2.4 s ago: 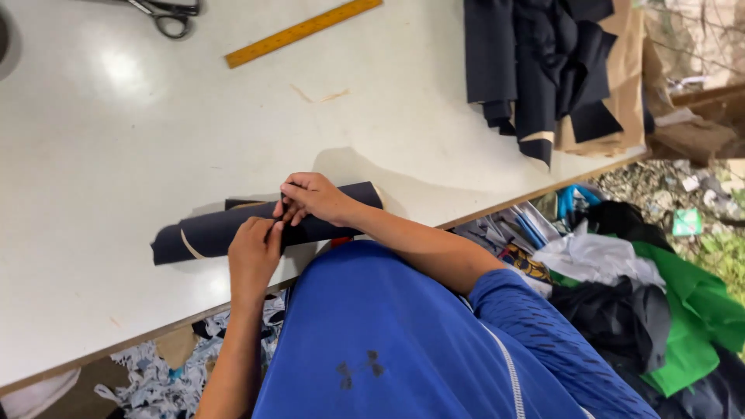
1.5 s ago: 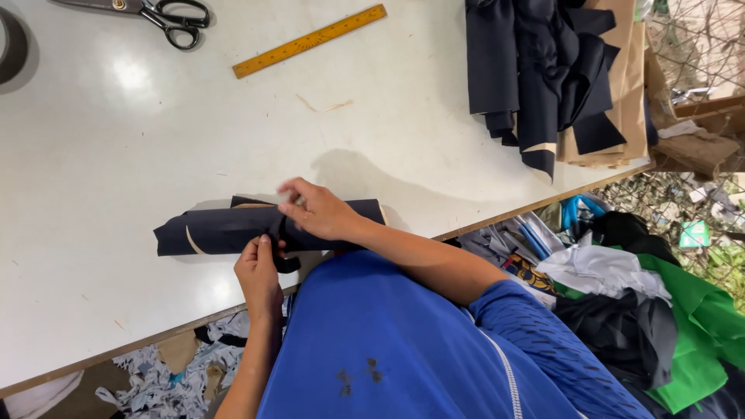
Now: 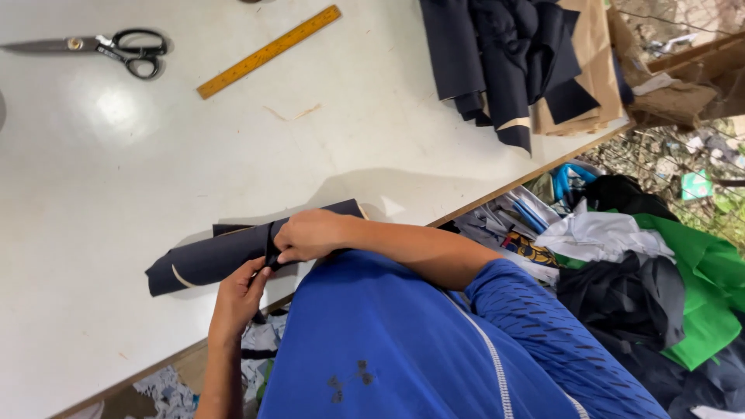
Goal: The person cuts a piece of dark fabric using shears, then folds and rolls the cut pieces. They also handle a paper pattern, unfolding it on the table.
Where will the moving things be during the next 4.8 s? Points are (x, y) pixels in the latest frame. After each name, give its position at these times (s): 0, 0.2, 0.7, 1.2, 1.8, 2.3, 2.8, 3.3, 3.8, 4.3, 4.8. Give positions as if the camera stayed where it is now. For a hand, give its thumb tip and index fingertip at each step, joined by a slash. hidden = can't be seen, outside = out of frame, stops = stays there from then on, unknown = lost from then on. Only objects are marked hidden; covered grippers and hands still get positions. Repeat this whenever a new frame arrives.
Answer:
rolled dark fabric bundle with tie: (256, 247) (254, 250) (262, 263) (249, 267) (262, 241) (242, 229) (248, 227) (246, 225) (237, 220) (239, 221) (243, 215)
left hand: (265, 267)/(271, 259) (269, 274)/(269, 267) (271, 287)/(264, 303) (246, 270)/(272, 289) (261, 253)/(276, 265) (272, 231)/(265, 218) (271, 231)/(275, 240) (255, 227)/(260, 223) (248, 228)/(232, 202) (248, 226)/(227, 204) (258, 223)/(250, 220)
right hand: (279, 258)/(292, 255) (276, 260)/(290, 257) (287, 235)/(301, 234) (269, 186)/(286, 208) (290, 166)/(298, 182) (254, 206)/(267, 215) (272, 220)/(248, 221) (267, 229)/(258, 215) (261, 210)/(257, 201) (260, 217)/(253, 219) (259, 206)/(258, 208)

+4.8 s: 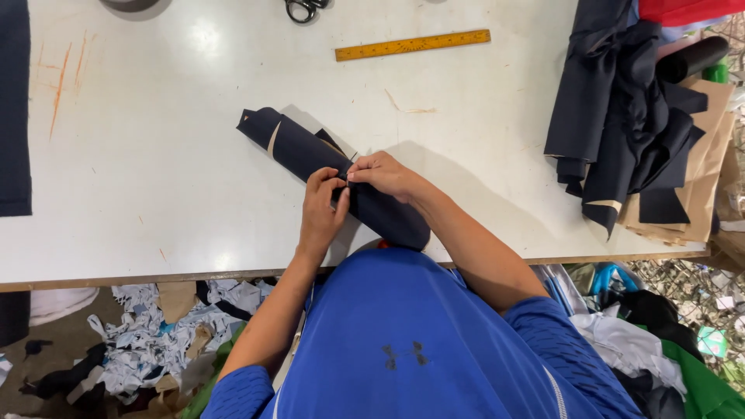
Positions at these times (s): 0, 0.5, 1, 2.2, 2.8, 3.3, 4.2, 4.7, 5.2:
rolled dark fabric bundle with tie: (334, 176) (335, 178) (337, 181) (508, 103) (533, 55) (571, 43) (559, 75) stops
large brown paper pattern: (703, 166) (703, 166) (703, 166) (703, 166) (703, 166) (712, 147) outside (538, 121) (475, 145)
folded brown paper pattern: hidden hidden hidden hidden hidden hidden outside outside (637, 115)
small dark fabric scrap: (662, 206) (662, 206) (662, 206) (662, 206) (662, 206) (614, 208) (571, 190) (402, 221) (357, 244)
left hand: (347, 189)/(342, 183) (345, 190)/(338, 199) (332, 213)/(321, 224) (438, 100)/(427, 73) (537, 74)/(517, 43) (554, 108)/(555, 65) (561, 154)/(571, 140) (494, 166)/(495, 159) (455, 164)/(439, 154)
right hand: (349, 174)/(345, 176) (350, 176)/(348, 179) (360, 175)/(362, 172) (519, 154)/(552, 129) (693, 223)/(700, 213) (666, 194)/(684, 195) (719, 196)/(735, 196) (550, 186)/(542, 181) (481, 192)/(481, 161)

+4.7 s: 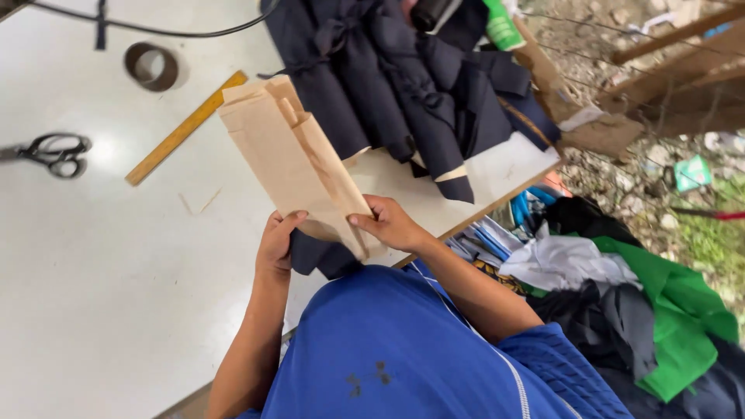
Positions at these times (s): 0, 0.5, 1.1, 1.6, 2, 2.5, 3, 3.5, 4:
large brown paper pattern: (300, 163) (269, 209) (270, 216) (289, 194) (258, 238) (234, 240) (221, 256) (247, 246) (229, 223)
folded brown paper pattern: (277, 165) (248, 210) (210, 244) (122, 202) stops
small dark fabric scrap: (321, 254) (290, 300) stops
yellow wooden ruler: (186, 128) (186, 128) (186, 128) (186, 128) (186, 128) (168, 139) (142, 157) stops
left hand: (306, 212)/(306, 203) (280, 223)/(267, 216) (196, 282)/(200, 271) (154, 282)/(132, 275) (255, 251)/(256, 236) (201, 273)/(204, 268) (267, 287)/(262, 255) (204, 285)/(207, 289) (144, 305)/(150, 304)
right hand: (348, 215)/(344, 211) (286, 259)/(279, 223) (309, 220)/(308, 211) (342, 196)/(325, 202) (269, 257)/(269, 250) (297, 235)/(294, 222) (320, 214)/(291, 229) (255, 303)/(249, 267) (333, 204)/(332, 207)

